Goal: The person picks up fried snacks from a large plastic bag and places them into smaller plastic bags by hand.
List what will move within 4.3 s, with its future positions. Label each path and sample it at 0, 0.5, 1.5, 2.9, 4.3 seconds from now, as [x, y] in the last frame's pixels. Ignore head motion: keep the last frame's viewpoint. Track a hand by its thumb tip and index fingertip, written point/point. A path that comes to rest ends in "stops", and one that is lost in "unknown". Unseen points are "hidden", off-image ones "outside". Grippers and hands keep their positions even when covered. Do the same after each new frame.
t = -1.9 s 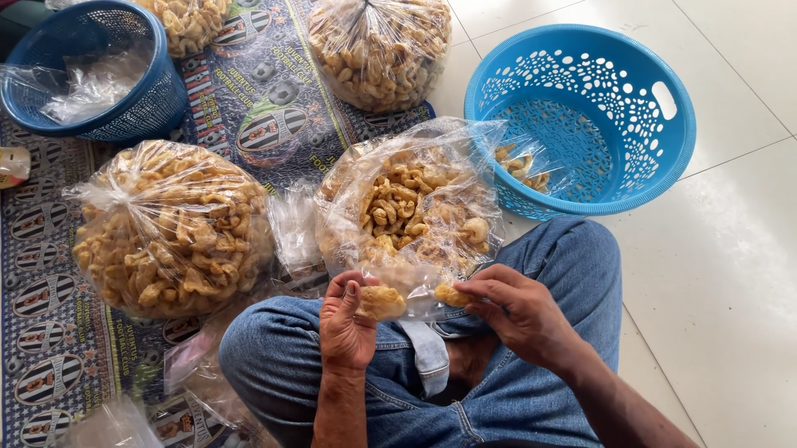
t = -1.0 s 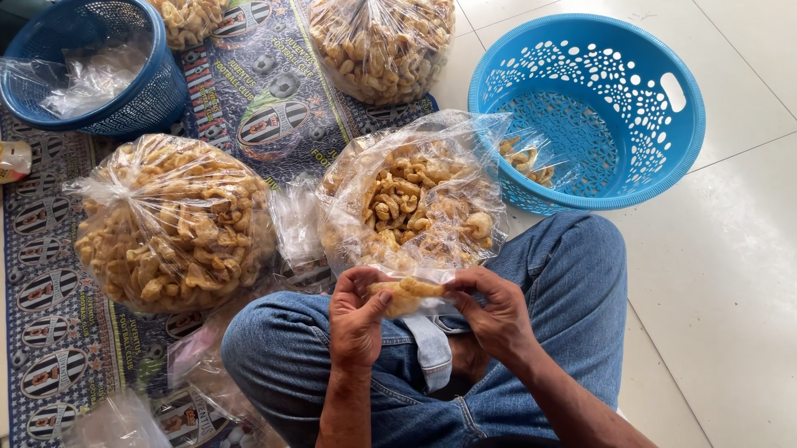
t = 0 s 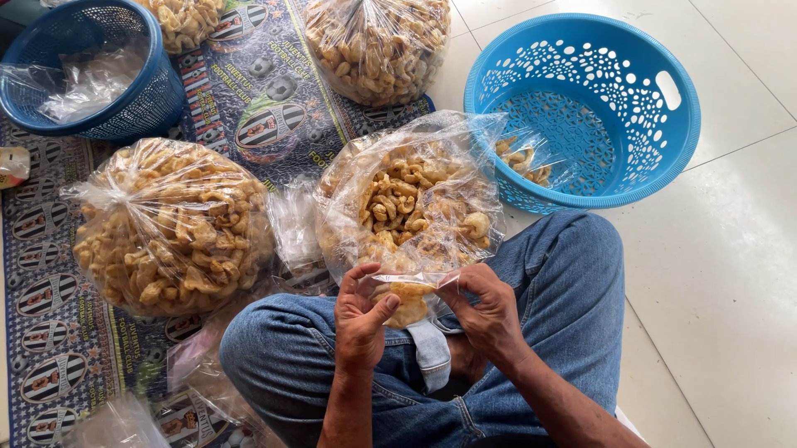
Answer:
small clear bag of fried snacks: [406, 299] [405, 294] [410, 295] [416, 304] [436, 319]
left hand: [395, 299]/[376, 268] [395, 294]/[381, 271] [395, 293]/[373, 263] [398, 299]/[391, 262] [427, 313]/[422, 284]
right hand: [438, 291]/[440, 289] [423, 325]/[421, 283] [436, 310]/[451, 310] [437, 324]/[449, 315] [454, 316]/[470, 320]

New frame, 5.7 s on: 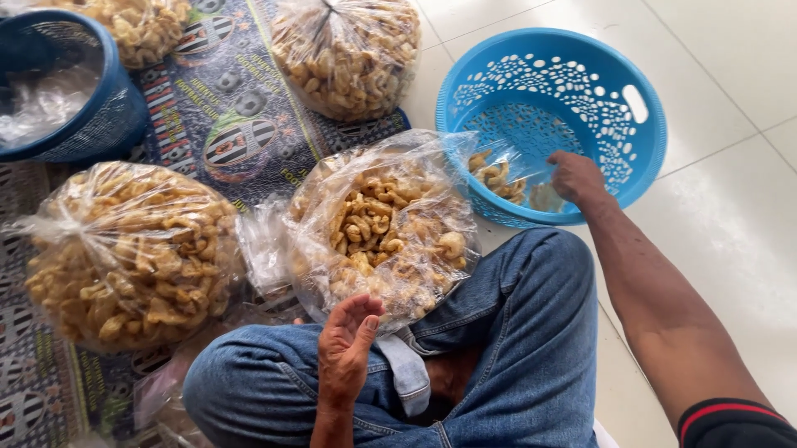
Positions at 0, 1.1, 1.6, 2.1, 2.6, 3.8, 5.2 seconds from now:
small clear bag of fried snacks: [543, 193] [534, 177] [534, 179] stops
small clear plastic bag: hidden hidden hidden hidden hidden [272, 233] [344, 276]
left hand: [374, 319]/[369, 298] [282, 264]/[258, 259] [271, 260]/[270, 257] [269, 252]/[259, 262] [237, 260]/[240, 247] [256, 236]/[259, 226] [337, 302]/[339, 283]
right hand: [561, 174]/[548, 162] [554, 180]/[551, 166] [548, 184]/[546, 173] [544, 184]/[545, 171] [548, 185]/[545, 172] [545, 181]/[546, 171] [456, 315]/[452, 322]

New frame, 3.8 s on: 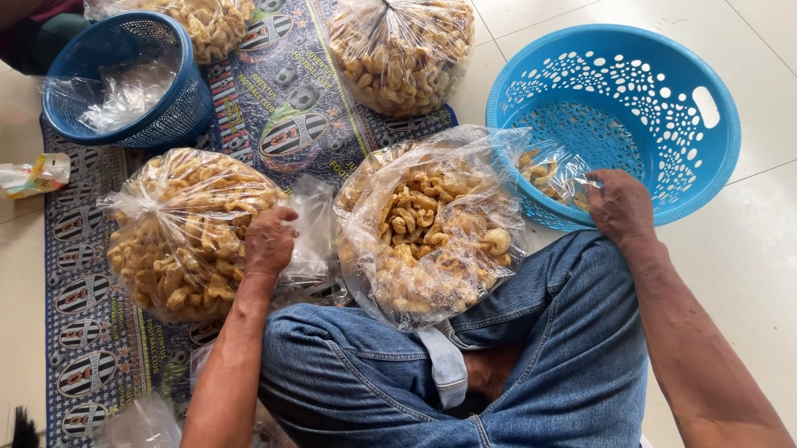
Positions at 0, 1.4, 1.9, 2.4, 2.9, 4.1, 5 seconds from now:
small clear plastic bag: [308, 224] [373, 269] [461, 332] [462, 329] [442, 347] [445, 334] [454, 367]
shiny empty plastic bag: hidden [473, 381] [498, 386] [450, 378] stops
left hand: [292, 226]/[295, 217] [366, 295]/[368, 275] [433, 349]/[451, 338] [430, 326]/[435, 323] [425, 338]/[409, 321] [436, 345]/[442, 349] [440, 347]/[430, 312]
right hand: [586, 186]/[587, 175] [483, 317]/[478, 323] [501, 314]/[501, 318] [497, 314]/[490, 308] [474, 334]/[474, 332] [446, 365]/[459, 352] [475, 331]/[466, 333]

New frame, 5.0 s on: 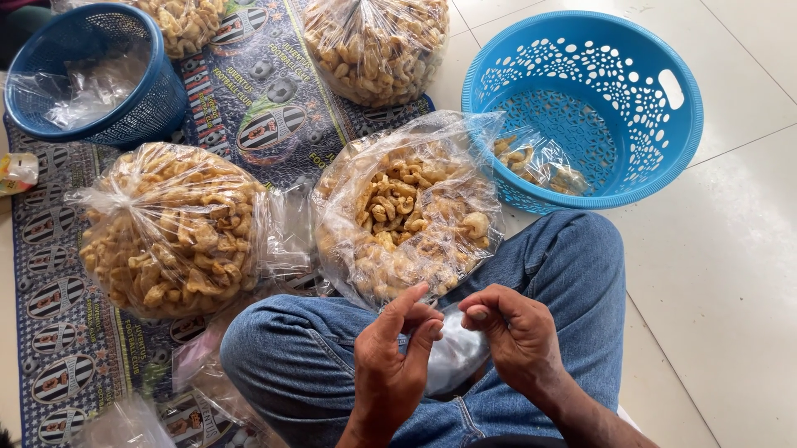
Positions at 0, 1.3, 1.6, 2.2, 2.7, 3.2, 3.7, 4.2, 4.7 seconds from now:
small clear plastic bag: [451, 342] [457, 353] [454, 345] [444, 332] [416, 334] [397, 328] [404, 305] [417, 322] [419, 326]
small curled fried snack: hidden hidden hidden hidden hidden [406, 197] [437, 264] [420, 297] [426, 309]
left hand: [437, 323]/[426, 288] [445, 328]/[455, 316] [440, 328]/[445, 328] [430, 332]/[436, 315] [402, 336]/[404, 338] [381, 324]/[381, 319] [387, 308]/[392, 302] [402, 311]/[403, 304] [415, 311]/[411, 307]
right hand: [470, 306]/[462, 310] [463, 325]/[464, 315] [458, 333]/[465, 314] [448, 334]/[454, 328] [402, 207]/[403, 199] [399, 198]/[399, 191] [448, 248]/[441, 257] [420, 287]/[424, 283] [426, 312]/[415, 295]

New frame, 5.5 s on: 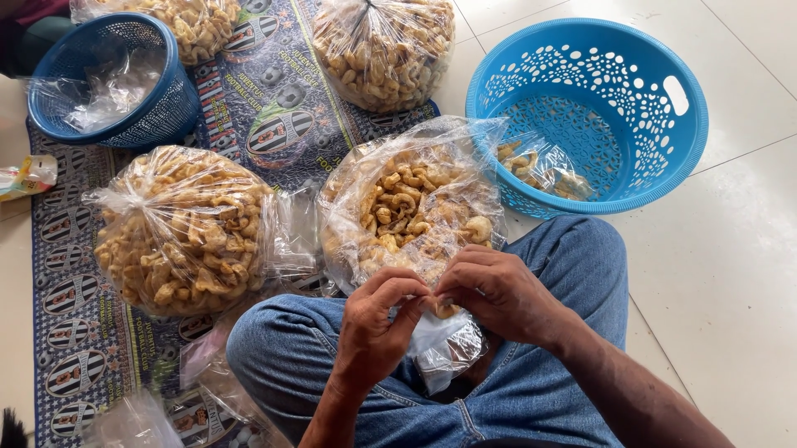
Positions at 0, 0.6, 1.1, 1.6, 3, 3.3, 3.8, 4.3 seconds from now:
small clear plastic bag: [427, 330] [429, 319] [435, 321] [431, 303] [434, 293] [430, 287] [420, 281] [404, 278]
small curled fried snack: [442, 307] [445, 298] [451, 296] [434, 329] [429, 319] [421, 311] [403, 305] [382, 304]
left hand: [431, 299]/[429, 295] [438, 293]/[422, 302] [446, 295]/[420, 239] [425, 283]/[411, 255] [421, 324]/[399, 266] [414, 316]/[410, 292] [395, 305]/[393, 286] [371, 305]/[372, 288]
right hand: [437, 294]/[439, 296] [442, 292]/[436, 260] [446, 288]/[452, 283] [441, 297]/[439, 278] [456, 284]/[457, 287] [452, 288]/[452, 287] [448, 307]/[449, 239] [424, 208]/[421, 187]

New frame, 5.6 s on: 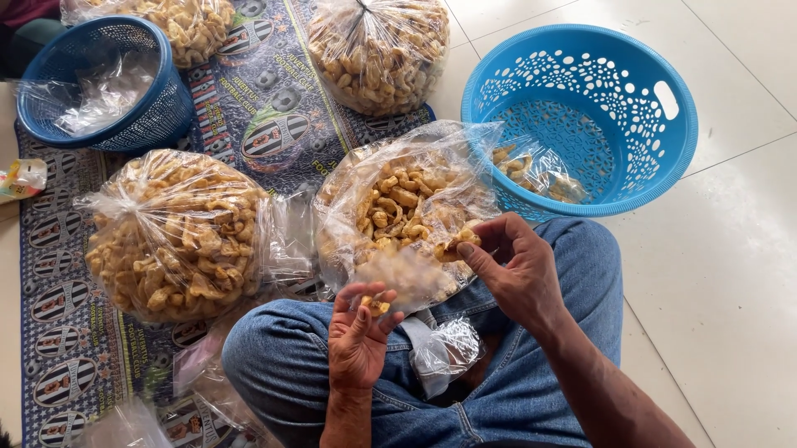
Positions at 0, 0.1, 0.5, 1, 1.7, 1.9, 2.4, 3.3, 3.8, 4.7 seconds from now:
thick curled fried snack: [457, 245] [457, 247] [457, 252] [449, 259] [418, 287] [416, 286] [400, 298] [389, 308] stops
long curved fried snack: hidden hidden hidden hidden hidden hidden hidden hidden [402, 200] [450, 270]
right hand: [460, 248]/[472, 239] [461, 251]/[474, 245] [460, 256]/[474, 248] [451, 267]/[467, 257] [438, 280]/[442, 279] [442, 286]/[436, 265] [424, 309]/[422, 275] [397, 214]/[395, 215] [399, 207]/[396, 196] [467, 244]/[452, 257]

